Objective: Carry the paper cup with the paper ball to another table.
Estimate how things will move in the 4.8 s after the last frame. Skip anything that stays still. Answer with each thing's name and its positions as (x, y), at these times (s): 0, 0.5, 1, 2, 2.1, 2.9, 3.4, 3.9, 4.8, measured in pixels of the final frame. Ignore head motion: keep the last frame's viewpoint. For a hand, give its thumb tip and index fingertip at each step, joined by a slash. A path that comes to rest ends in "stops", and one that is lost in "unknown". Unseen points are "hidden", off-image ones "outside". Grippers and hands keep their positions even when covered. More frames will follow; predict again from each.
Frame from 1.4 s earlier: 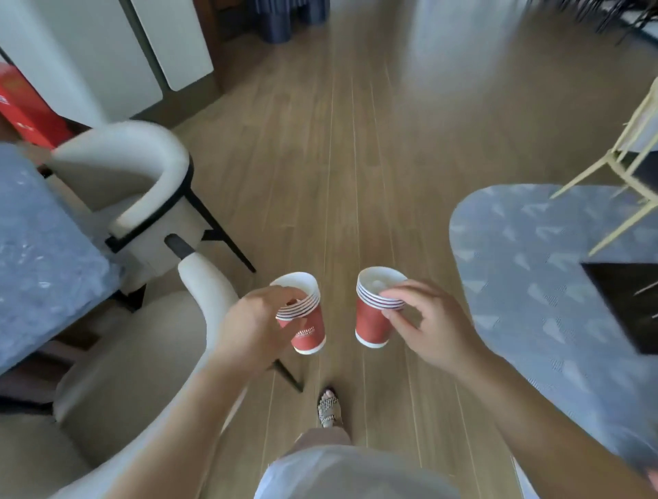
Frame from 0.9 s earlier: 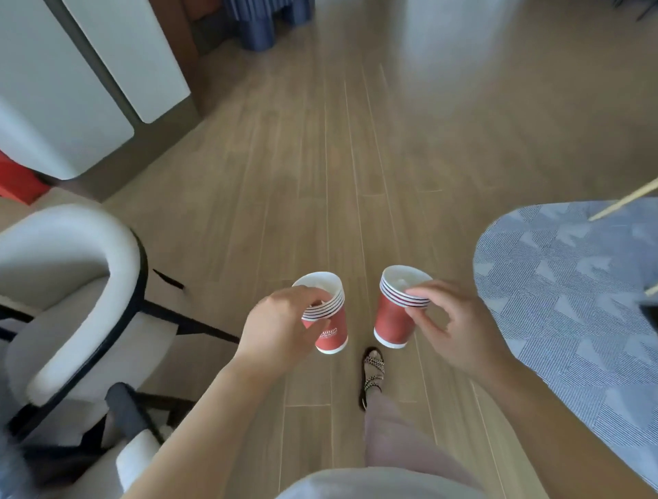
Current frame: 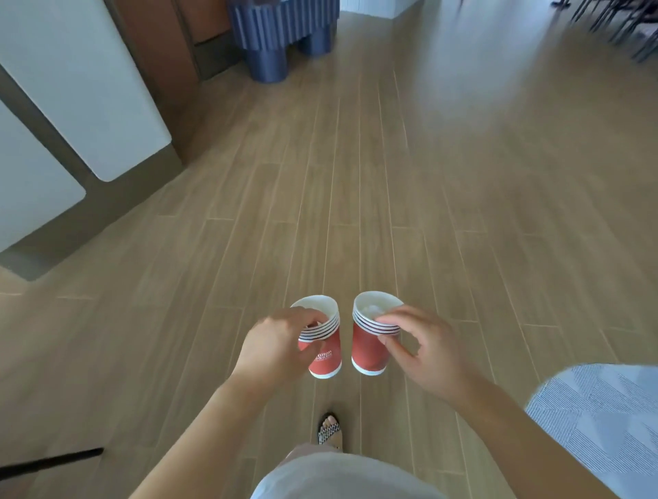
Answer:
stack of red paper cups with paper ball: (320, 335) (344, 155) (339, 87) (316, 2) outside outside outside outside outside
stack of red paper cups with paper ball: (373, 332) (373, 153) (358, 80) outside outside outside outside outside outside
left hand: (313, 344)/(323, 320) (337, 160)/(346, 149) (336, 89)/(340, 82) (313, 4)/outside outside outside outside outside outside
right hand: (383, 334)/(379, 321) (380, 157)/(376, 146) (362, 82)/(360, 77) outside outside outside outside outside outside

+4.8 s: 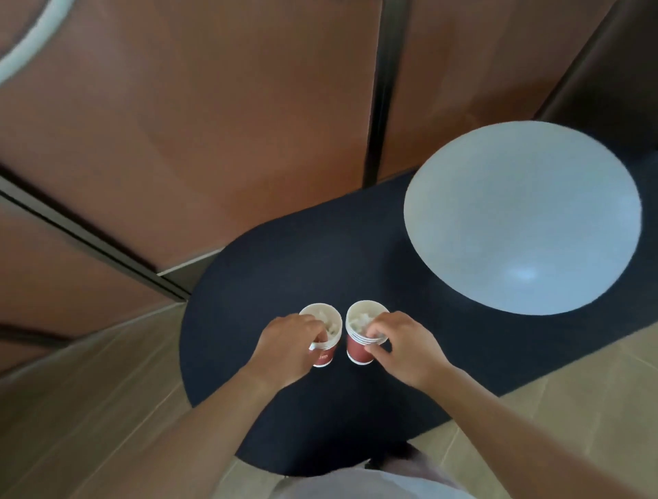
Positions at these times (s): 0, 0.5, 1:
stack of red paper cups with paper ball: (322, 333) (319, 310) (320, 316)
stack of red paper cups with paper ball: (364, 330) (358, 294) (355, 293)
left hand: (317, 342)/(325, 336) (321, 322)/(321, 317) (321, 328)/(322, 322)
right hand: (370, 344)/(369, 337) (367, 311)/(368, 310) (365, 310)/(364, 308)

